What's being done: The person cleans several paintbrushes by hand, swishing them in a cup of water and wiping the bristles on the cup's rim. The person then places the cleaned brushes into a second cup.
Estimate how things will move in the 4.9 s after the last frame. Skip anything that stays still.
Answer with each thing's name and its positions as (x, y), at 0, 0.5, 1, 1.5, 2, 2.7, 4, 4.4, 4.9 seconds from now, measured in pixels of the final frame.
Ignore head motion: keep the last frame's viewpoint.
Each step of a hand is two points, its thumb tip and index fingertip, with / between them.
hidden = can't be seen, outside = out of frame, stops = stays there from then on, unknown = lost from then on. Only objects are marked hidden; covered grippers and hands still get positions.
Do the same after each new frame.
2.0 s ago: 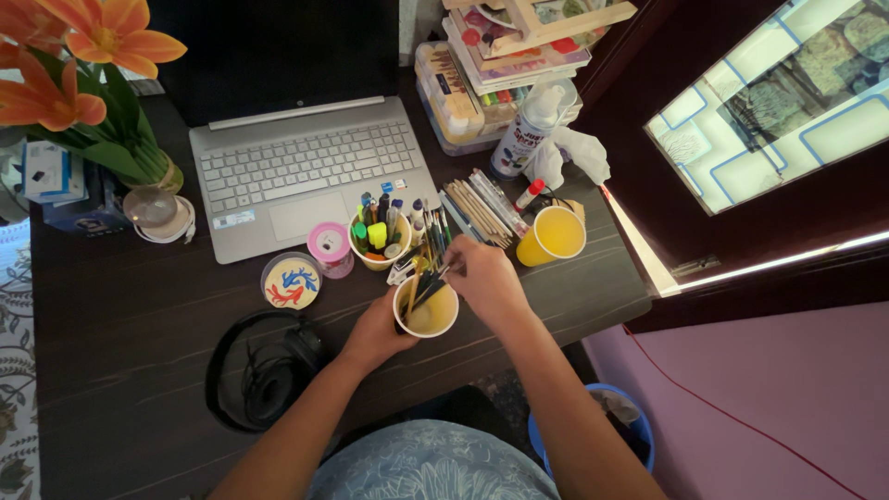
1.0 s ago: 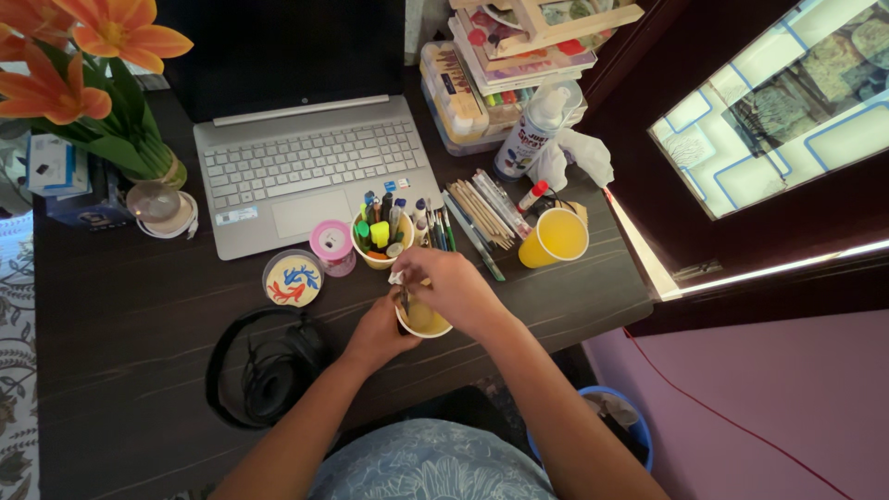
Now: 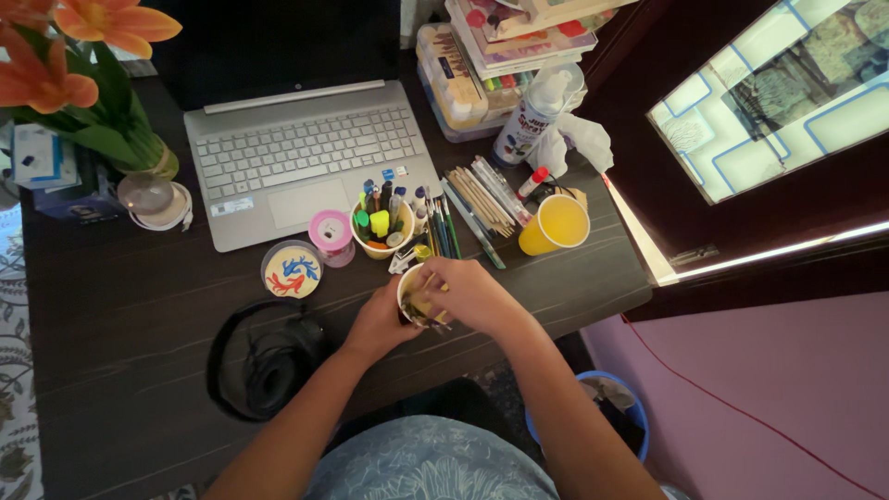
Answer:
bunch of paintbrushes: (425, 315) (419, 307) (406, 293) (413, 302) (411, 303) (424, 304) (431, 283) (426, 282) (427, 265)
yellow paper cup with white rim: (424, 296) (423, 296) (423, 301) (428, 305) (422, 307) (453, 306) stops
left hand: (424, 326)/(413, 280) (424, 326)/(415, 280) (427, 332)/(413, 268) (432, 340)/(407, 265) (433, 333)/(414, 263) (436, 318)/(421, 272) (444, 273)/(439, 256) (440, 272)/(438, 251) (437, 264)/(438, 240)
right hand: (423, 298)/(423, 287) (428, 296)/(416, 291) (423, 307)/(399, 281) (423, 301)/(413, 273) (426, 313)/(414, 284) (441, 291)/(431, 268) (456, 301)/(447, 275) (449, 280)/(445, 266) (454, 272)/(446, 259)

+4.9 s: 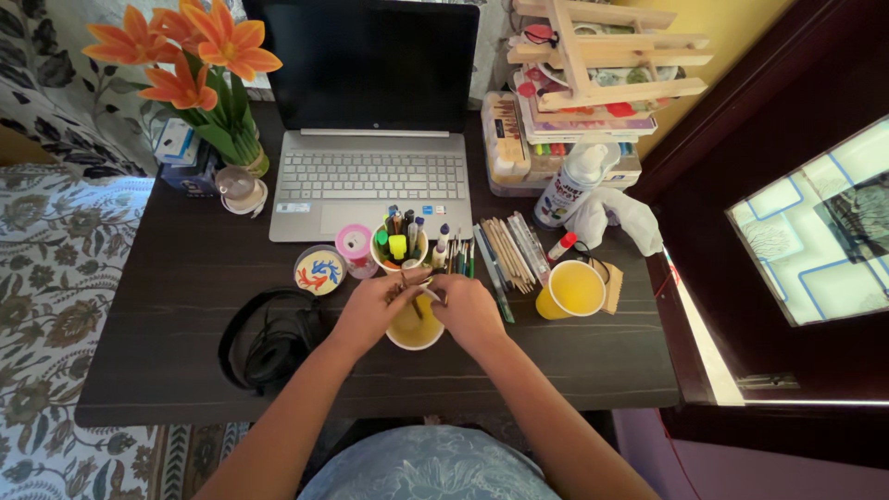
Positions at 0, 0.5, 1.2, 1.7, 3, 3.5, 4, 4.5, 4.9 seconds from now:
bunch of paintbrushes: (411, 292) (410, 307) (394, 296) (392, 299) (394, 302) stops
few dark-handled paintbrushes: (464, 258) (464, 258) (464, 258) (464, 258) (457, 264) (456, 268) (472, 258) (442, 260) (425, 296)
left hand: (417, 292)/(426, 271) (421, 310)/(436, 291) (407, 300)/(420, 276) (406, 308)/(404, 282) (408, 313)/(405, 301) stops
right hand: (436, 305)/(433, 292) (439, 323)/(431, 310) (411, 319)/(417, 296) (409, 314)/(413, 290) (452, 284)/(466, 266) (449, 295)/(465, 271) (460, 286)/(474, 282) (434, 279)/(435, 268) (418, 307)/(417, 297)

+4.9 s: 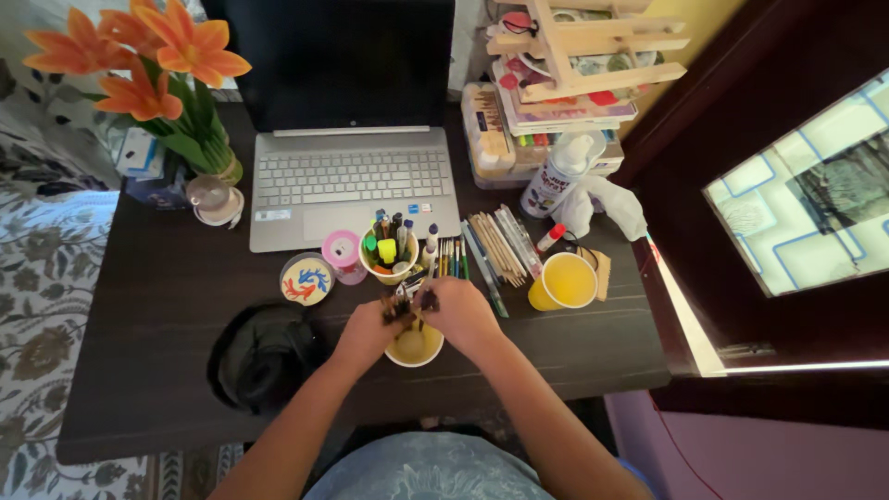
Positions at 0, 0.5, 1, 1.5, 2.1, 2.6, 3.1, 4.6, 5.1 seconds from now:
bunch of paintbrushes: (397, 310) (398, 305) (399, 299) (400, 299) (404, 299) (401, 296) (400, 298) (401, 283) (402, 284)
few dark-handled paintbrushes: (426, 301) (408, 301) hidden hidden hidden hidden hidden hidden hidden
thin paintbrush: hidden hidden hidden hidden (432, 285) (427, 276) (384, 284) (417, 281) (410, 293)
left hand: (409, 318)/(406, 309) (409, 318)/(409, 309) (411, 320)/(405, 312) (413, 318)/(407, 311) (412, 318)/(408, 311) (409, 314)/(404, 311) (413, 318)/(402, 310) (410, 300)/(404, 296) (409, 301)/(405, 291)
right hand: (421, 313)/(419, 303) (415, 308)/(414, 294) (412, 307)/(416, 294) (414, 307)/(409, 284) (431, 313)/(434, 273) (436, 271)/(433, 262) (387, 289)/(390, 279) (428, 255)/(435, 245) (418, 286)/(423, 275)

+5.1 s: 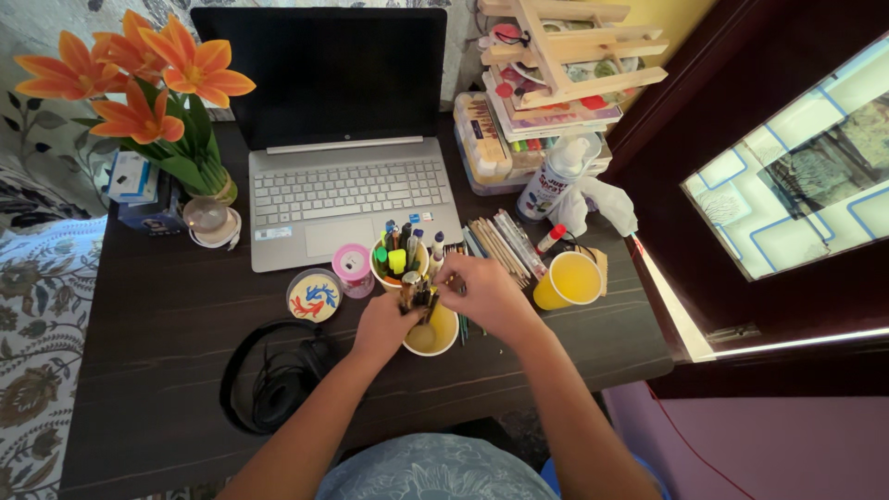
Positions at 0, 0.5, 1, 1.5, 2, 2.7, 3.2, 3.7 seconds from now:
thin paintbrush: (433, 301) (432, 299) (427, 285) (406, 291) (417, 276) (436, 301) (434, 305) (433, 308)
right hand: (441, 294)/(445, 283) (437, 289)/(442, 279) (434, 283)/(436, 260) (410, 302)/(402, 289) (435, 249)/(438, 237) (445, 290)/(452, 279) (446, 298)/(452, 288) (441, 308)/(448, 294)

